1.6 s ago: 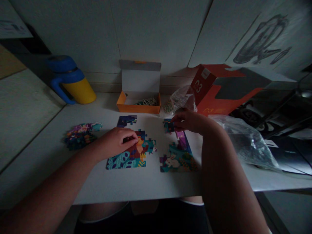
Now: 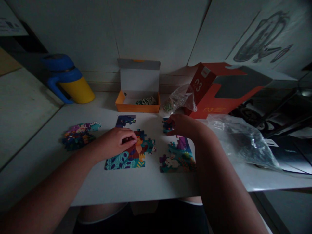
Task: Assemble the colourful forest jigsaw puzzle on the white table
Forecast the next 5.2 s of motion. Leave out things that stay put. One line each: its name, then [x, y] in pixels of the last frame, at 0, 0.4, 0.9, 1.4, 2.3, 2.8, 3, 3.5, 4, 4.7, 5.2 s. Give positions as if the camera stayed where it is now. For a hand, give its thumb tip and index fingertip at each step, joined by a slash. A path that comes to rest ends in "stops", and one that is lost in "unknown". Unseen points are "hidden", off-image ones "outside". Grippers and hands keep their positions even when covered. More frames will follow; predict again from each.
left hand: [135, 141]/[136, 142] [135, 141]/[136, 143] [135, 141]/[135, 143] [144, 140]/[142, 143] [168, 133]/[169, 128] [165, 135]/[166, 128] [164, 135]/[166, 128] [162, 135]/[161, 128] [163, 134]/[166, 125] [167, 133]/[167, 130] [167, 133]/[168, 132]
right hand: [168, 135]/[168, 125] [172, 136]/[172, 129] [175, 136]/[173, 129] [184, 124]/[181, 126] [179, 122]/[181, 124] [180, 123]/[181, 124] [180, 123]/[182, 124] [179, 124]/[181, 124] [170, 131]/[169, 129] [174, 128]/[178, 132] [176, 125]/[178, 127]

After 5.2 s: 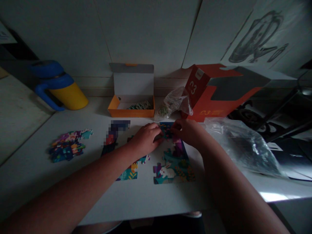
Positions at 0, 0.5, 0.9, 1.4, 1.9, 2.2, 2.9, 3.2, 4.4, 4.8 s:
dark teal jigsaw piece: [165, 132] [165, 132] [164, 133] [168, 132] [164, 131] [164, 128] [159, 125] [152, 123] [158, 132] [156, 133]
left hand: [163, 139]/[163, 138] [163, 139]/[162, 131] [161, 139]/[164, 131] [158, 134]/[163, 130] [162, 135]/[164, 128] [160, 131]/[161, 127] [156, 125]/[156, 124] [153, 125]/[152, 121] [159, 138]/[159, 130] [158, 138]/[155, 133]
right hand: [173, 130]/[174, 132] [174, 140]/[174, 137] [170, 142]/[171, 134] [170, 136]/[171, 134] [166, 131]/[170, 135] [166, 129]/[170, 134] [166, 123]/[166, 124] [172, 125]/[172, 127] [171, 128]/[172, 129] [171, 128]/[172, 129]

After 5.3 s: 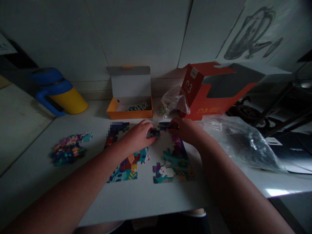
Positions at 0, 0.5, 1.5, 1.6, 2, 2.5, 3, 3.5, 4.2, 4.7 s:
orange and teal jigsaw piece: hidden hidden hidden hidden [81, 144] [94, 140] [144, 137] [146, 136] stops
left hand: [155, 138]/[154, 132] [156, 138]/[154, 129] [78, 155]/[81, 149] [79, 154]/[82, 149] [83, 150]/[84, 148] [94, 138]/[93, 137] [141, 134]/[146, 133] [145, 140]/[146, 137] [147, 140]/[148, 134] [147, 139]/[147, 137]
right hand: [171, 131]/[170, 128] [171, 130]/[171, 129] [170, 128]/[172, 130] [170, 128]/[172, 130] [170, 128]/[172, 130] [169, 129]/[171, 131] [158, 139]/[156, 132] [158, 139]/[157, 132] [158, 139]/[158, 133] [155, 139]/[157, 134]

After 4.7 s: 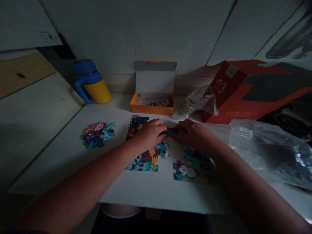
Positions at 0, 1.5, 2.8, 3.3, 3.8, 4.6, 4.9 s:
dark teal jigsaw piece: [174, 132] [173, 131] [172, 134] [171, 132] [169, 132] [168, 128] [168, 129]
orange and teal jigsaw piece: [167, 131] [165, 131] [164, 133] [163, 131] [162, 132] [161, 127] [161, 129]
left hand: [166, 135]/[167, 133] [136, 121]/[135, 124] [141, 129]/[137, 129] [150, 142]/[150, 136] stops

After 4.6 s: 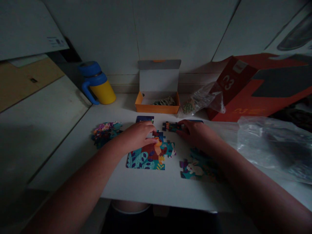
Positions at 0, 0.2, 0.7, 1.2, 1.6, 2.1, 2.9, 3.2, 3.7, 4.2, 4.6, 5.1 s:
turquoise leafy jigsaw piece: hidden hidden hidden [116, 134] [117, 132] [136, 125] [171, 130] [173, 131] [178, 128] [187, 127] [186, 137] [184, 140]
left hand: [156, 140]/[155, 134] [156, 141]/[156, 134] [156, 141]/[156, 135] [108, 127]/[101, 126] [116, 140]/[114, 133] [135, 128]/[133, 125] [170, 138]/[165, 133] [170, 142]/[168, 139] [161, 138]/[162, 138] [161, 139]/[162, 138] [165, 149]/[166, 143] [166, 149]/[165, 143]
right hand: [179, 131]/[179, 127] [179, 131]/[178, 126] [179, 131]/[178, 125] [181, 131]/[180, 124] [183, 129]/[182, 124] [182, 130]/[181, 126] [175, 133]/[172, 135] [175, 131]/[173, 130] [181, 127]/[178, 123] [191, 128]/[187, 125] [190, 137]/[185, 132] [188, 138]/[185, 134]

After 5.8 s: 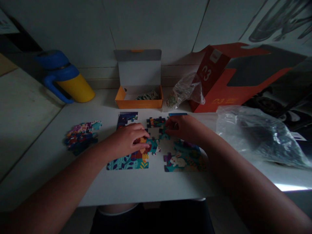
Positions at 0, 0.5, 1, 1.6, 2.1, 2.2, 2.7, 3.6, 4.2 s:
left hand: [149, 145]/[149, 139] [149, 146]/[149, 139] [151, 144]/[152, 134] [153, 144]/[155, 128] [152, 144]/[154, 129] [152, 144]/[154, 129] [152, 144]/[154, 129] [149, 144]/[150, 134] [149, 144]/[150, 133]
right hand: [168, 132]/[167, 129] [169, 138]/[168, 129] [170, 139]/[168, 132] [168, 136]/[164, 128] [169, 136]/[163, 126] [168, 136]/[162, 125] [166, 136]/[160, 127] [171, 123]/[170, 124] [182, 116]/[180, 117]

